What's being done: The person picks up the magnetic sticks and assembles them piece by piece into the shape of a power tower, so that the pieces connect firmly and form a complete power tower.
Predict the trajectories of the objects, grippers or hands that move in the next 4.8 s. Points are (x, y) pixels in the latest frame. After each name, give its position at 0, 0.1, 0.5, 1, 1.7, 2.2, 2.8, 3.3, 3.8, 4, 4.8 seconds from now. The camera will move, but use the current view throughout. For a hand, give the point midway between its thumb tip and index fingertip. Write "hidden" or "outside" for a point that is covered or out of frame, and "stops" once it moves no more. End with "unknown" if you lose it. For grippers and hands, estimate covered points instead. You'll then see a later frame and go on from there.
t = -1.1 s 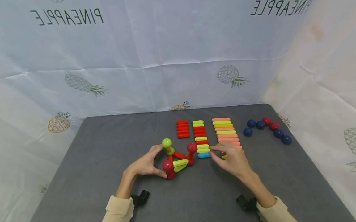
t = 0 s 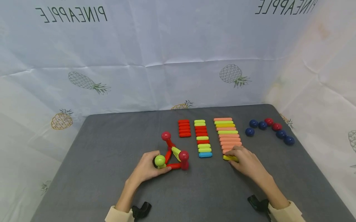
long yellow stick: (231, 158) (230, 157) (203, 154) (178, 162) (176, 160) (176, 159) (181, 155) stops
long pink stick: (228, 152) (228, 152) (228, 152) (228, 152) (228, 152) (228, 152) (228, 152) (228, 152) (231, 152) (230, 154) (220, 144)
left hand: (164, 169) (165, 169) (171, 170) (172, 170) (174, 169) (168, 171) (166, 150) (171, 145) (167, 158) (161, 161) (166, 168)
right hand: (229, 161) (228, 160) (200, 159) (178, 167) (176, 165) (174, 165) (219, 151) (237, 151) (232, 156) (231, 156) (220, 147)

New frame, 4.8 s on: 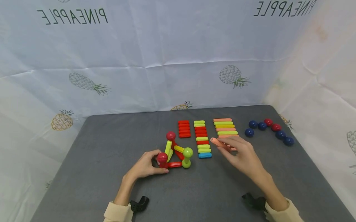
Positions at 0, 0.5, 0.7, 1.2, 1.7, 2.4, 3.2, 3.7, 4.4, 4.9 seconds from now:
long pink stick: (219, 144) (193, 151) (180, 158) (173, 163) (171, 162) (170, 160) (175, 160) stops
left hand: (166, 168) (166, 168) (167, 169) (165, 167) (162, 163) stops
right hand: (219, 147) (191, 156) (180, 164) (174, 169) (173, 167) (171, 165) (184, 156) (185, 142) (182, 140) (182, 134)

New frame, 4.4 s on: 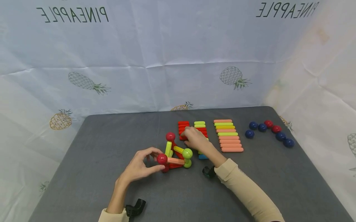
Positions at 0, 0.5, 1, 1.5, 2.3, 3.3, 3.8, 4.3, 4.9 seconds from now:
magnetic stick-and-ball tower: (174, 154) (174, 154) (173, 155) (171, 154) (174, 154) (170, 153) (170, 152) (167, 156) (164, 155)
short red stick: (184, 138) (185, 133) (175, 150) (174, 156) (167, 152) stops
short red stick: (181, 133) (181, 133) (181, 133) (181, 133) (181, 133) (186, 133) (181, 133) (175, 154) (169, 158)
left hand: (163, 163) (163, 163) (162, 162) (162, 162) (170, 165) (158, 156) (165, 158) (166, 163) (165, 166)
right hand: (182, 141) (182, 135) (171, 154) (171, 161) (181, 134) (184, 134) (177, 138) (169, 159) (164, 164)

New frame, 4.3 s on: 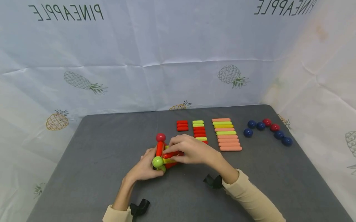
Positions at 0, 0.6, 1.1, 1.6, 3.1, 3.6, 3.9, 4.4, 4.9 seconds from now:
short red stick: (171, 155) (166, 159) (161, 151) stops
short red stick: (182, 129) (182, 129) (182, 130) (181, 130) (173, 152) (171, 155) (170, 157) (169, 159) (173, 157)
right hand: (167, 159) (162, 164) (170, 137) (179, 132) (168, 156) (167, 161) (167, 162) (166, 163) (180, 126)

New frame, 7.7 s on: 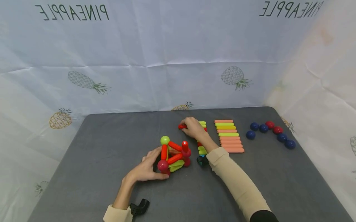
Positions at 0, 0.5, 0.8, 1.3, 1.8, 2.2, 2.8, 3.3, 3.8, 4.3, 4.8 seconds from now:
short red stick: (182, 126) (176, 114) (166, 130) (167, 147) (166, 161) (167, 161) (173, 157) (181, 154) (184, 152) stops
short blue stick: (208, 159) (208, 159) (208, 159) (208, 159) (208, 159) (208, 159) (208, 159) (208, 159) (208, 159) (206, 159) (176, 146)
right hand: (181, 128) (174, 118) (164, 134) (164, 150) (164, 165) (165, 166) (171, 162) (178, 159) (203, 156) (201, 159) (171, 150)

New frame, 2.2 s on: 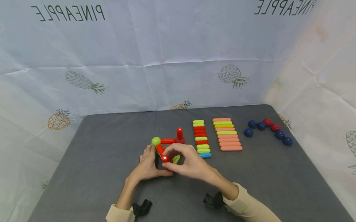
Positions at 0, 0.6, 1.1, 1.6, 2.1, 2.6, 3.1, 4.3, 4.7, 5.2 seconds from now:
short red stick: (165, 159) (171, 155) (179, 152) (182, 150) stops
short blue stick: (205, 155) (205, 155) (205, 155) (205, 155) (203, 156) (171, 143) (151, 152) stops
left hand: (165, 160) (161, 162) (161, 166) (163, 167) (165, 166) (165, 165) (161, 167) (165, 166) stops
right hand: (163, 164) (169, 160) (176, 157) (201, 154) (199, 157) (168, 147) (146, 155) (182, 130) (237, 109) (248, 130)

